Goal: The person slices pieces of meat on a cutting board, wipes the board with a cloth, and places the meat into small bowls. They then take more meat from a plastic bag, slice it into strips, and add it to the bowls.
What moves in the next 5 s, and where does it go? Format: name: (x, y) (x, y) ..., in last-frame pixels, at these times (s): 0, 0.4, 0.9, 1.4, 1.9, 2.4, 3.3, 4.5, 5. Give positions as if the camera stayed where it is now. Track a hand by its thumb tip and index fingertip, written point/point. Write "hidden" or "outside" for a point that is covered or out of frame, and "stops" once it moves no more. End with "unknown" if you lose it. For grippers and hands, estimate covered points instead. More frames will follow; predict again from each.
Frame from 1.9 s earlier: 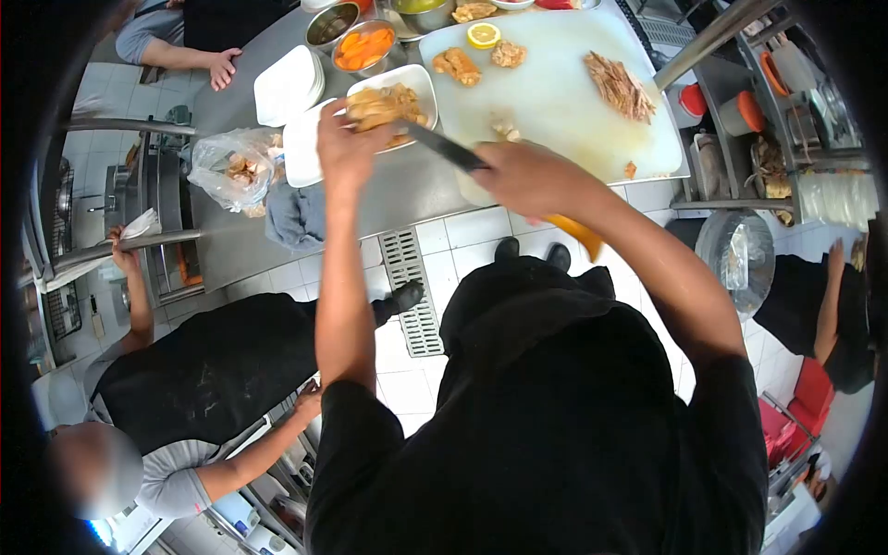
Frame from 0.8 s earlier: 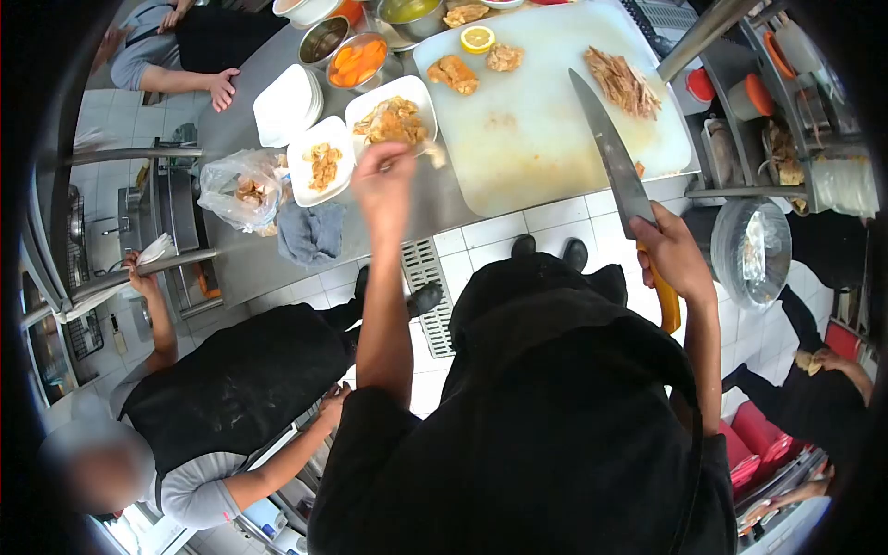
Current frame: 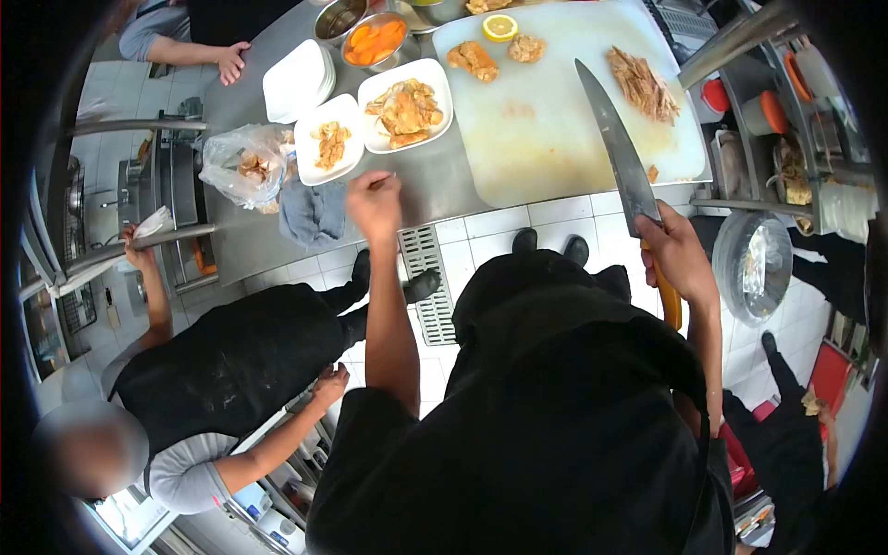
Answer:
large knife with yellow handle: (634, 189) (638, 188) (641, 182) (657, 202) (659, 226) (648, 222) (605, 183) (581, 195) (598, 204)
round chunk of cooked meat: (526, 49) (526, 49) (526, 49) (536, 49) (560, 124) (556, 122) (541, 126) (524, 121) (518, 128)
left hand: (388, 178)/(386, 176) (301, 143)/(290, 138) (317, 219)/(310, 202) (540, 58)/(541, 24) (561, 142)/(567, 114) (557, 135)/(558, 116) (538, 139)/(535, 122) (518, 133)/(510, 118) (511, 135)/(501, 126)
right hand: (641, 218)/(640, 230) (643, 216)/(643, 230) (646, 212)/(642, 220) (665, 237)/(665, 242) (672, 260)/(676, 255) (664, 263)/(669, 253) (626, 212)/(623, 201) (598, 224)/(601, 214) (621, 240)/(626, 235)

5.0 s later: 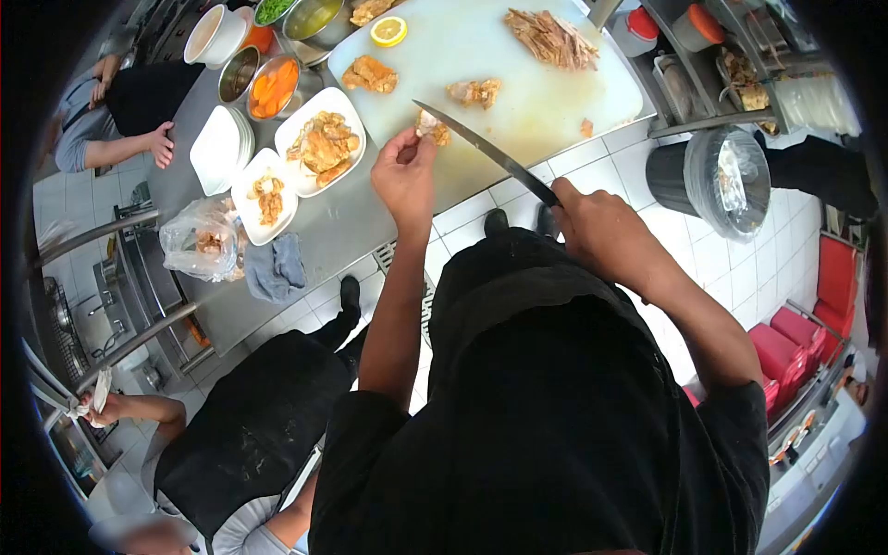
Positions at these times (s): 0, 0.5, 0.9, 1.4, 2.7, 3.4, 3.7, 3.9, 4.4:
large knife with yellow handle: (530, 182) (520, 184) (506, 177) (560, 153) (547, 153) (557, 180) (549, 172) (498, 144) (549, 175)
round chunk of cooked meat: (433, 128) (432, 129) (429, 131) (477, 93) (258, 208) hidden hidden hidden hidden
oblong golden piece of meat: (370, 75) (370, 75) (370, 75) (370, 75) (365, 77) (441, 109) stops
left hand: (426, 137)/(415, 131) (425, 137)/(416, 127) (420, 143)/(410, 128) (503, 125)/(456, 68) (346, 77)/(329, 64) (434, 109)/(416, 98) (437, 112)/(420, 100) (435, 110)/(419, 98) (428, 118)/(415, 105)
right hand: (565, 212)/(570, 205) (552, 212)/(558, 205) (531, 204)/(538, 192) (571, 177)/(566, 178) (567, 192)/(571, 197) (585, 211)/(587, 198) (586, 209)/(581, 195) (527, 170)/(521, 159) (578, 209)/(586, 201)

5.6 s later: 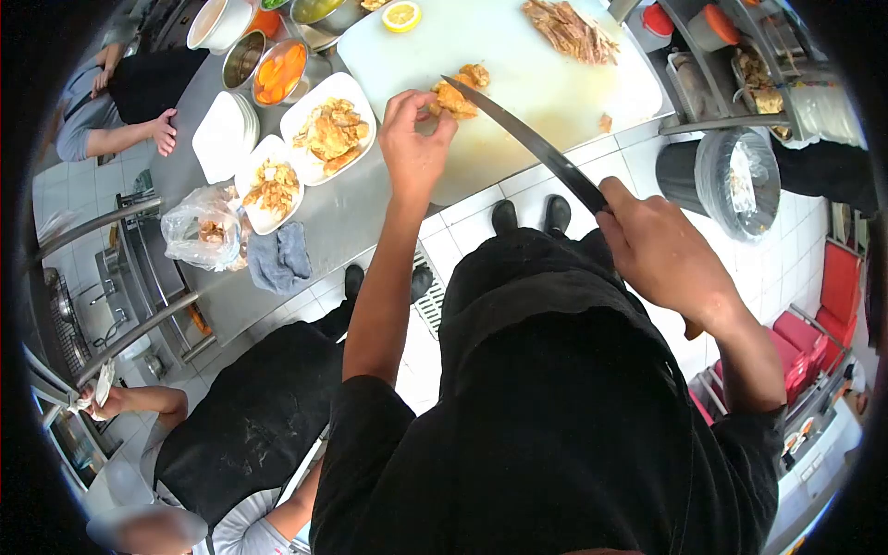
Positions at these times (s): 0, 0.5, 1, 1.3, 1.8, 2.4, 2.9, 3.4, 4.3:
large knife with yellow handle: (572, 178) (531, 153) (497, 123) (517, 151) (531, 174) (534, 172) (509, 143) (545, 138) (315, 179)
oblong golden piece of meat: (457, 96) (456, 94) (456, 88) (455, 91) (455, 87) (455, 85) (455, 85) (463, 68) (263, 191)
left hand: (445, 110)/(435, 96) (445, 112)/(435, 94) (444, 114)/(435, 97) (434, 119)/(423, 103) (441, 117)/(432, 103) (440, 115)/(433, 104) (446, 128)/(423, 103) (476, 102)/(445, 60) (273, 199)/(248, 182)
right hand: (612, 222)/(619, 211) (556, 176)/(563, 171) (525, 142)/(520, 133) (546, 178)/(554, 170) (561, 206)/(568, 201) (571, 207)/(570, 200) (543, 174)/(544, 163) (556, 159)/(559, 165) (328, 191)/(341, 186)

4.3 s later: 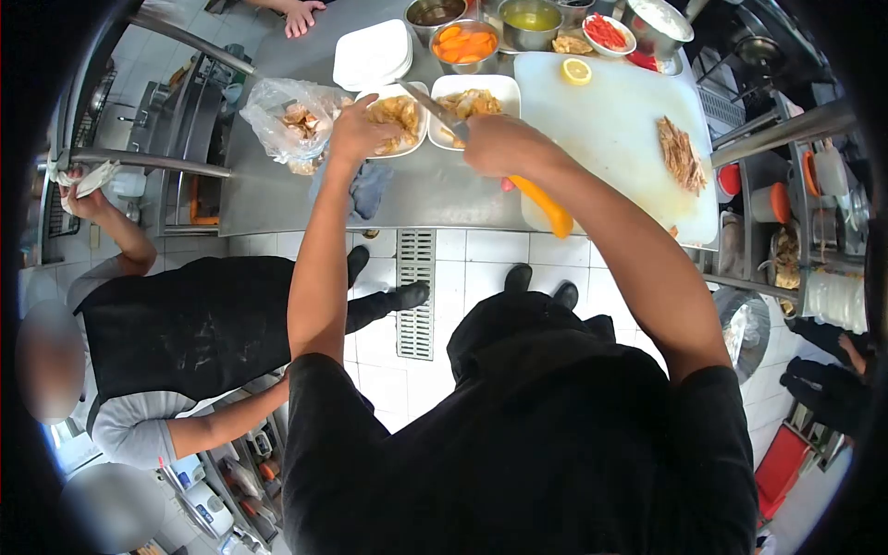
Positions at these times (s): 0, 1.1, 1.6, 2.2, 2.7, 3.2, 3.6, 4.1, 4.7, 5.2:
large knife with yellow handle: (472, 139) (700, 287) (709, 329) (717, 313) (717, 317) (710, 312) (706, 312) (699, 325) (677, 282) (654, 272)
flat pale piece of meat: (572, 44) (572, 44) (572, 44) (572, 44) (572, 44) (578, 45) (582, 45) (594, 96) (605, 177) (602, 177)
small orange meat scrap: (673, 230) hidden (675, 225) (687, 173) hidden hidden hidden hidden hidden hidden
left hand: (396, 132)/(378, 104) (517, 144)/(513, 119) (680, 252)/(687, 240) (696, 196)/(699, 195) (616, 82)/(611, 62) (585, 80)/(580, 53) (583, 71)/(584, 52) (585, 45)/(578, 34) (589, 179)/(602, 165) (594, 173)/(593, 157)
right hand: (481, 154)/(484, 159) (693, 324)/(688, 326) (701, 357)/(696, 358) (710, 339)/(706, 341) (710, 347)/(706, 349) (703, 348)/(699, 351) (699, 347)/(696, 351) (691, 364)/(687, 366) (682, 320)/(683, 320) (663, 307)/(666, 305)

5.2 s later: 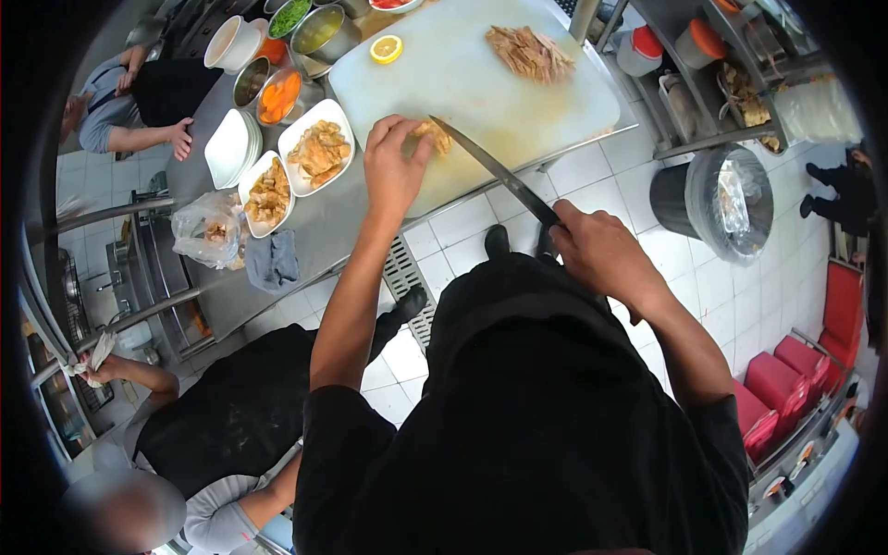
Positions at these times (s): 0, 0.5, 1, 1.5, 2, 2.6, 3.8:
large knife with yellow handle: (530, 200) (514, 198) (481, 168) (495, 194) (486, 188) (476, 181) (557, 167)
left hand: (426, 137)/(416, 124) (427, 138)/(416, 124) (423, 144)/(412, 134) (415, 140)/(411, 131) (413, 142)/(411, 135) (414, 143)/(411, 137) (278, 217)/(266, 209)
right hand: (560, 232)/(567, 227) (549, 233)/(550, 222) (506, 191)/(507, 180) (531, 229)/(527, 214) (510, 217)/(518, 211) (507, 211)/(504, 197) (570, 198)/(574, 205)

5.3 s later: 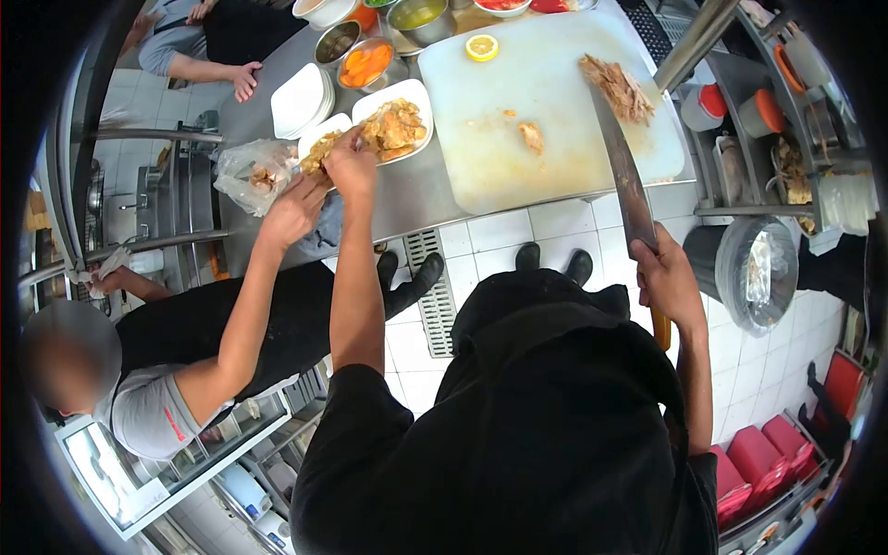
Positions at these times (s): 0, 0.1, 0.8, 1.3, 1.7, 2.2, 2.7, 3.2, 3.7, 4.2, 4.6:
large knife with yellow handle: (635, 211) (641, 213) (615, 203) (600, 204) (615, 204) (617, 212) (635, 207) (676, 224) (673, 228) (723, 256) (764, 265)
blue-gray cloth: (323, 229) (323, 229) (323, 229) (323, 229) (323, 229) (329, 230) (375, 247) (486, 106) (507, 118) (607, 230) (746, 250)
flat pale piece of meat: (530, 136) (530, 136) (488, 149) (324, 172) hidden hidden hidden hidden hidden hidden hidden
left hand: (362, 148)/(354, 129) (367, 139)/(357, 117) (481, 156)/(478, 145) (331, 174)/(324, 167) (323, 196)/(305, 185) (319, 233)/(316, 228) (364, 263)/(356, 249) (465, 122)/(460, 102) (510, 120)/(503, 98) (606, 224)/(607, 199) (750, 226)/(749, 225)
right hand: (638, 243)/(639, 253) (644, 245)/(644, 253) (619, 236)/(621, 244) (606, 236)/(607, 241) (618, 244)/(618, 251) (624, 251)/(621, 251) (642, 246)/(637, 246) (680, 255)/(674, 254) (681, 261)/(674, 261) (726, 292)/(714, 280) (741, 307)/(759, 281)

